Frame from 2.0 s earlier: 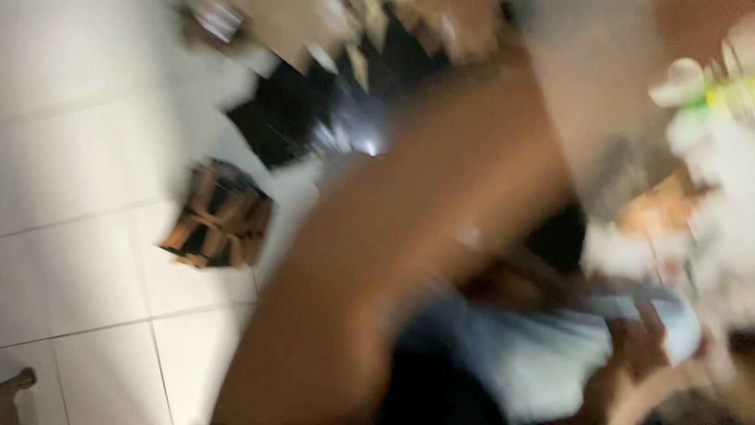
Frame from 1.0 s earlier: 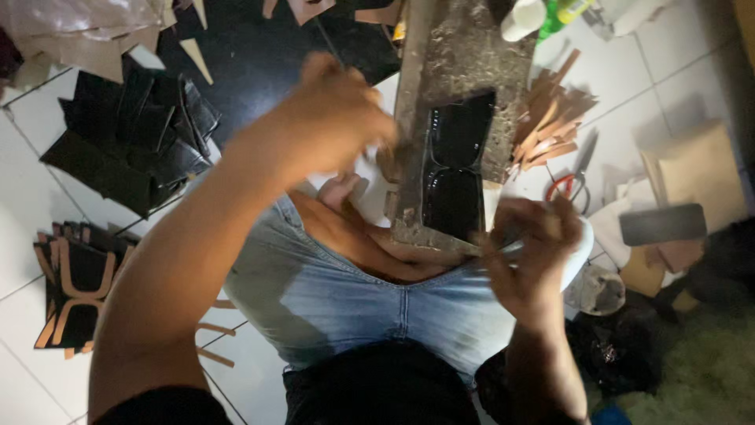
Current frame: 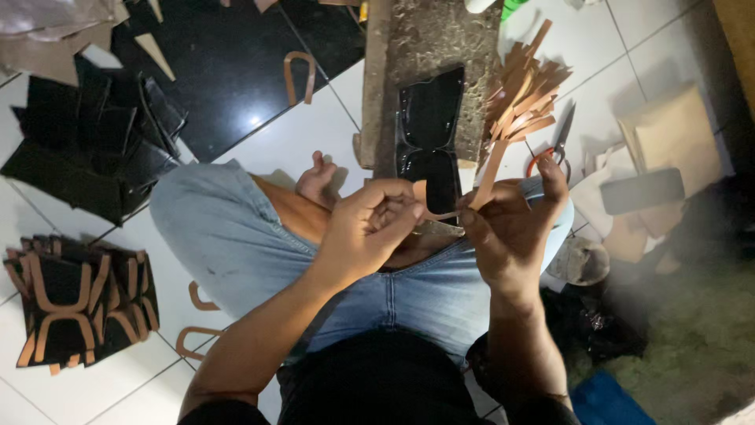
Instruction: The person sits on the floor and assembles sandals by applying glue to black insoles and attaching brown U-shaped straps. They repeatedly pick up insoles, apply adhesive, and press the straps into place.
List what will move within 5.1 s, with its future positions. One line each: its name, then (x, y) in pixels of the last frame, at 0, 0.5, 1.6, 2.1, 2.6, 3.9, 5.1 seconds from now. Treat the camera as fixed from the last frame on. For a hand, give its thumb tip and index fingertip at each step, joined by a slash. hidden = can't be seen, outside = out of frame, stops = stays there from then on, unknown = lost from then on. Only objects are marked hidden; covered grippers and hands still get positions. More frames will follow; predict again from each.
brown U-shaped strap: (454, 210) (441, 170) (437, 161) (431, 158) (429, 156) (430, 141) (432, 140)
left hand: (417, 215)/(417, 196) (413, 173)/(408, 165) (411, 160)/(404, 160) (402, 157)/(386, 143) (406, 164)/(383, 140) (435, 183)/(434, 158) (451, 198)/(444, 172)
right hand: (467, 213)/(539, 163) (463, 169)/(513, 117) (436, 171)/(498, 102) (431, 170)/(487, 100) (429, 172)/(484, 93) (479, 122)/(519, 67) (457, 129)/(507, 63)

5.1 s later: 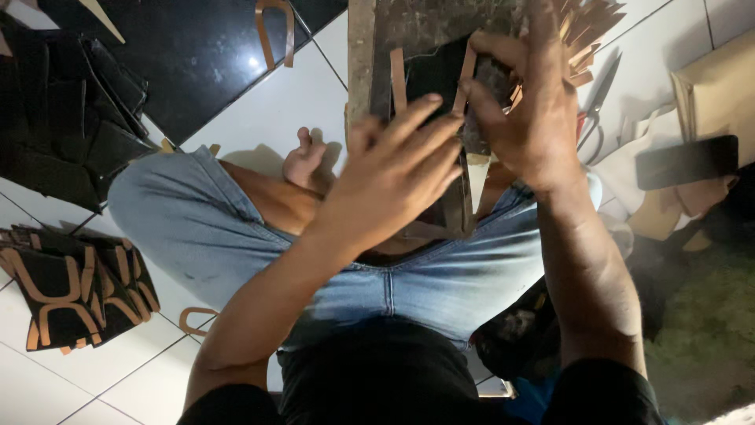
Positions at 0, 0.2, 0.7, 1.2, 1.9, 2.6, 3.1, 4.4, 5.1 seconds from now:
brown U-shaped strap: (434, 100) (433, 118) (398, 120) stops
brown U-shaped strap: hidden hidden hidden (167, 288) (164, 298) (398, 293) (417, 195) (402, 181) (397, 185)
left hand: (457, 175)/(449, 145) (397, 206)/(404, 187) outside (125, 282)/(106, 282) (157, 283)/(150, 284) (356, 300)/(370, 272) (391, 201)/(381, 164) (383, 177)/(361, 163) (362, 190)/(343, 188)
right hand: (468, 84)/outside (471, 95)/(547, 18) (536, 112)/(600, 105) (517, 187)/(537, 173) (538, 191)/(569, 161) (421, 287)/(489, 227) (459, 181)/(506, 126) (425, 161)/(490, 92) (425, 167)/(486, 87)

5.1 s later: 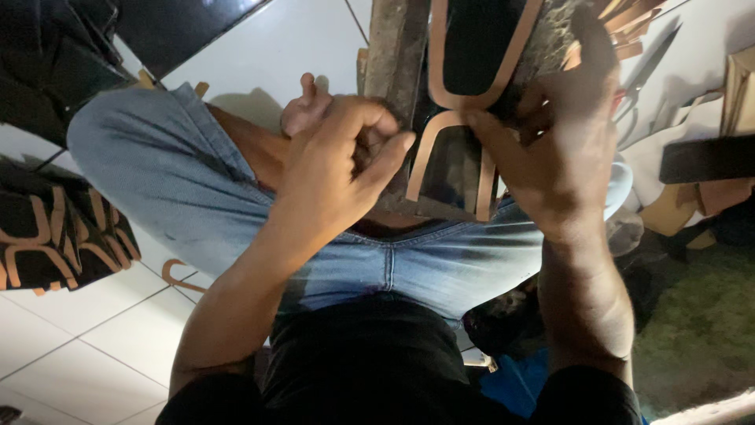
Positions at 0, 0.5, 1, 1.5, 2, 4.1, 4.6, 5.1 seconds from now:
brown U-shaped strap: (452, 139) (451, 136) (454, 138) (468, 119) (470, 116) (440, 73) stops
left hand: (409, 142)/(388, 137) (420, 187)/(403, 163) (419, 192)/(429, 168) (406, 162)/(431, 140) (414, 148)/(431, 132) (193, 319)/(191, 316) (239, 351)/(233, 348) (287, 141)/(261, 96)
right hand: (477, 125)/(581, 30) (454, 121)/(557, 22) (451, 125)/(553, 34) (435, 201)/(459, 175) (432, 211)/(454, 181) unknown

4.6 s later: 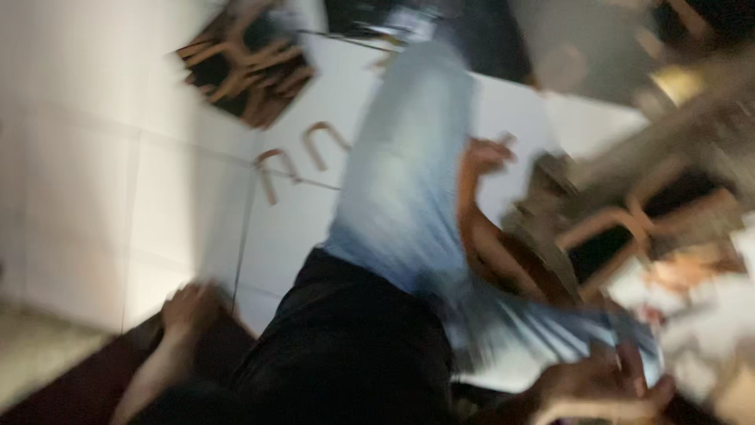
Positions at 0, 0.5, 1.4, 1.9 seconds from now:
brown U-shaped strap: (670, 198) (670, 198) (647, 238) (589, 253)
brown U-shaped strap: (608, 240) (608, 240) (605, 281) (560, 302)
black insole piece: (639, 222) (639, 222) (647, 256) (597, 275)
left hand: (217, 296)/(211, 289) (512, 193)/(541, 163) (615, 261)/(622, 235) (576, 285)/(584, 268)
right hand: (611, 351)/(655, 368) (619, 298)/(702, 314) (661, 304)/outside (594, 291)/(691, 232)

